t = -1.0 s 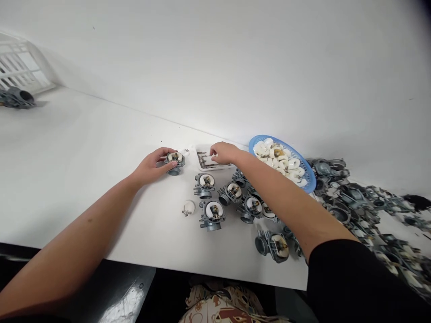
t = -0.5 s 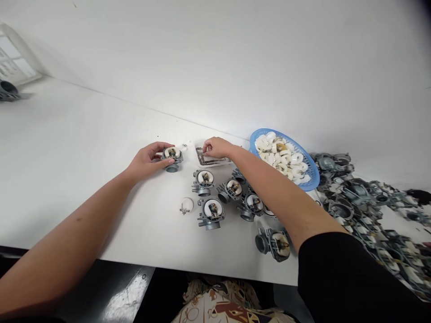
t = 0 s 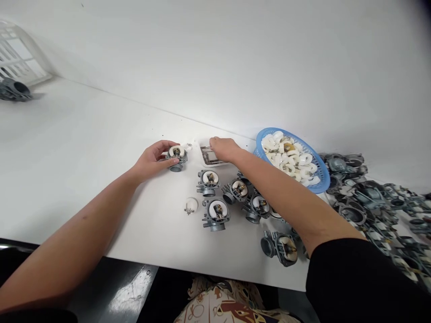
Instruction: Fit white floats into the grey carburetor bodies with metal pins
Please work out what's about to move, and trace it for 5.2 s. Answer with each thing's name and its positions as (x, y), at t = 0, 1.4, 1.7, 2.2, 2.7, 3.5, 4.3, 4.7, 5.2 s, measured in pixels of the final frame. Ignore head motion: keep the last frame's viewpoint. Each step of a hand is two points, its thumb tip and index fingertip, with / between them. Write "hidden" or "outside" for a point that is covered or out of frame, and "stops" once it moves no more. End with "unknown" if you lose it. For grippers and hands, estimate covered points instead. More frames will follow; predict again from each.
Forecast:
grey carburetor body with white float: (177, 157) (181, 161) (178, 160) (166, 159) (162, 160) stops
small metal pin: hidden hidden (191, 183) (191, 179) (185, 173) (172, 162) stops
left hand: (181, 159)/(179, 147) (179, 167)/(176, 153) (176, 165)/(173, 152) (168, 163)/(168, 152) (166, 163)/(166, 151) stops
right hand: (219, 151)/(213, 148) (193, 183)/(193, 174) (194, 184)/(195, 179) (196, 182)/(193, 179) (187, 157)/(193, 163) (174, 163)/(177, 165) (173, 161)/(176, 162) (177, 163)/(176, 164) (170, 160)/(173, 163)

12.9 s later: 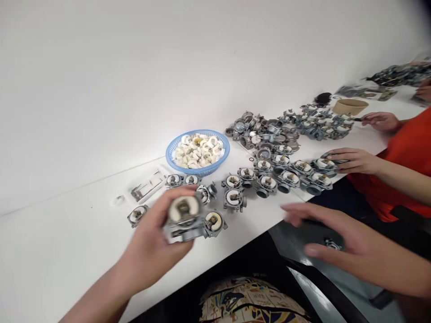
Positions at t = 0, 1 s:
grey carburetor body with white float: (185, 216) (210, 213)
left hand: (191, 231)/(190, 197) (209, 233)/(208, 192)
right hand: (287, 247)/(271, 204) (215, 249)/(216, 183)

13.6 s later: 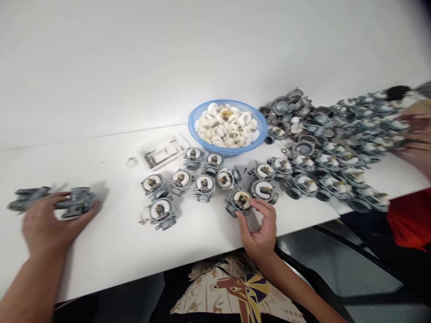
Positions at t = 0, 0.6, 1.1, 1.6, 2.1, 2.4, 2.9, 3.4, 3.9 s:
bare grey carburetor body: (78, 202) (84, 202) (87, 203) (108, 207) (110, 207) (112, 204) (112, 210) (106, 211) (73, 270)
left hand: (98, 202)/(76, 196) (99, 202)/(82, 201) (68, 199)/(84, 196) (113, 202)/(102, 193) (109, 195)/(116, 195) (112, 192)/(113, 195) (94, 192)/(107, 199) (123, 223)/(105, 202) (103, 270)/(63, 251)
right hand: (242, 213)/(253, 204) (238, 222)/(260, 208) (238, 223)/(256, 210) (240, 226)/(264, 215) (241, 228)/(266, 216) (244, 228)/(271, 215) (242, 228)/(263, 216) (244, 231)/(265, 218) (239, 234)/(256, 228)

